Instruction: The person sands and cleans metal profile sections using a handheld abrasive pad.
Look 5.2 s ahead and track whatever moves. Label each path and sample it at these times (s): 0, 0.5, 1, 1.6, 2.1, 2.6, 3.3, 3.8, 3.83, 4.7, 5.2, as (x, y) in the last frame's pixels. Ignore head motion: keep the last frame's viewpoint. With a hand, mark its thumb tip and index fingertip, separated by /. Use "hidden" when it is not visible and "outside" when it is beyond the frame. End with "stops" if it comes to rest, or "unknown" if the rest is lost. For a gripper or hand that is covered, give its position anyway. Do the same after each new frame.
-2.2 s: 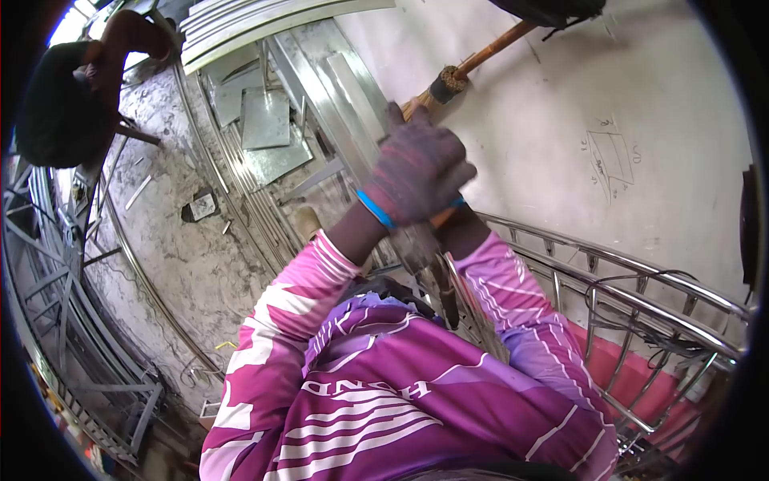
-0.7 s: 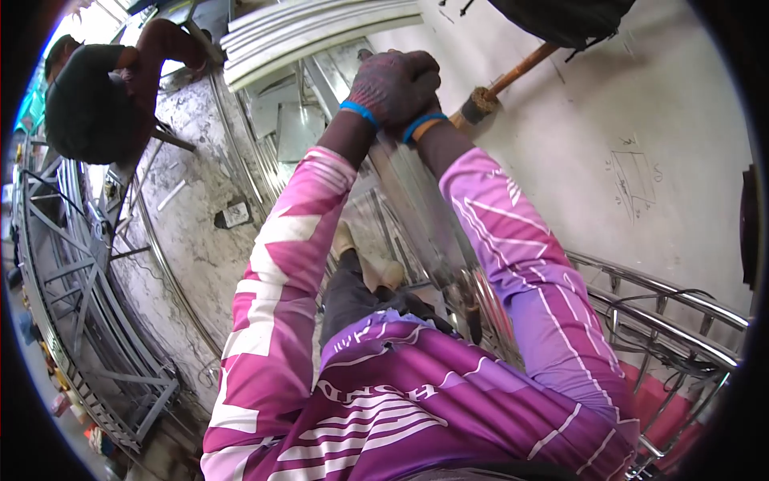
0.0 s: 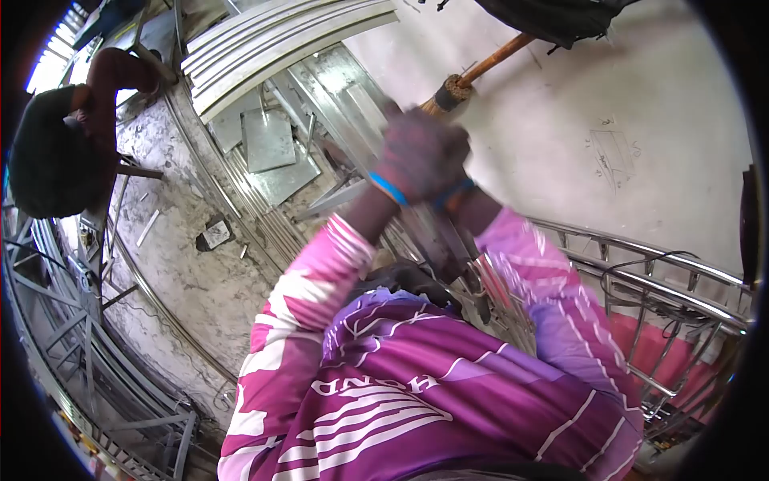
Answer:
small abrasive pad: (418, 142) (423, 160) (441, 185) (373, 86) (439, 206) (382, 99) (384, 100) (445, 201) (444, 199) (440, 192) (362, 86)
left hand: (463, 154)/(451, 144) (479, 174)/(473, 158) (495, 202)/(490, 185) (418, 78)/(410, 70) (493, 221)/(489, 203) (430, 101)/(421, 83) (421, 95)/(416, 88) (494, 212)/(487, 196) (493, 213)/(486, 197) (488, 211)/(485, 195) (410, 76)/(398, 73)
right hand: (391, 159)/(390, 133) (378, 159)/(373, 135) (406, 188)/(405, 160) (352, 111)/(353, 91) (361, 116)/(362, 88) (357, 90)/(365, 61) unknown

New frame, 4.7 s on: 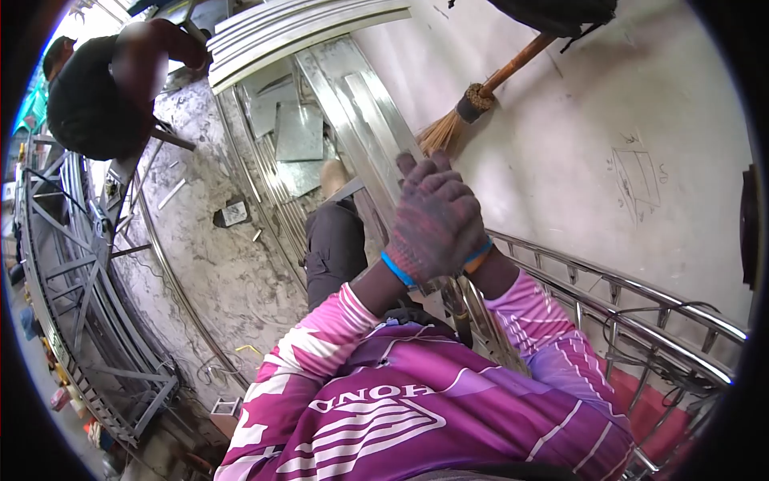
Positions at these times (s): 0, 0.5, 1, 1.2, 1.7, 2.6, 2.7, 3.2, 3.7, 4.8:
small abrasive pad: (433, 195) (367, 78) (439, 194) (395, 118) (427, 180) (411, 159) (437, 201) (365, 80) (434, 203) (411, 156)
left hand: (476, 218)/(473, 199) (407, 67)/(401, 66) (483, 220)/(477, 206) (432, 126)/(428, 117) (475, 209)/(467, 191) (458, 182)/(453, 170) (483, 232)/(477, 216) (407, 78)/(406, 70) (475, 230)/(475, 206) (453, 181)/(443, 160)
right hand: (355, 105)/(358, 79) (355, 90)/(364, 73) (397, 201)/(396, 169) (365, 124)/(367, 97) (391, 192)/(393, 158) (371, 135)/(373, 109) (372, 136)/(375, 111) (348, 94)/(357, 76) (356, 105)/(363, 83) (359, 119)/(359, 89)

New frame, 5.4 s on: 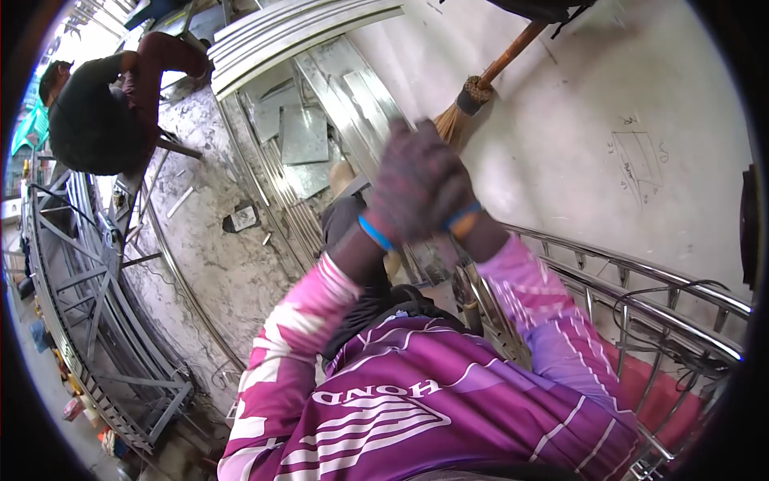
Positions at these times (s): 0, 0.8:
small abrasive pad: (418, 164) (388, 126)
left hand: (463, 189)/(456, 168) (431, 137)/(427, 123)
right hand: (382, 158)/(383, 126) (378, 134)/(375, 107)

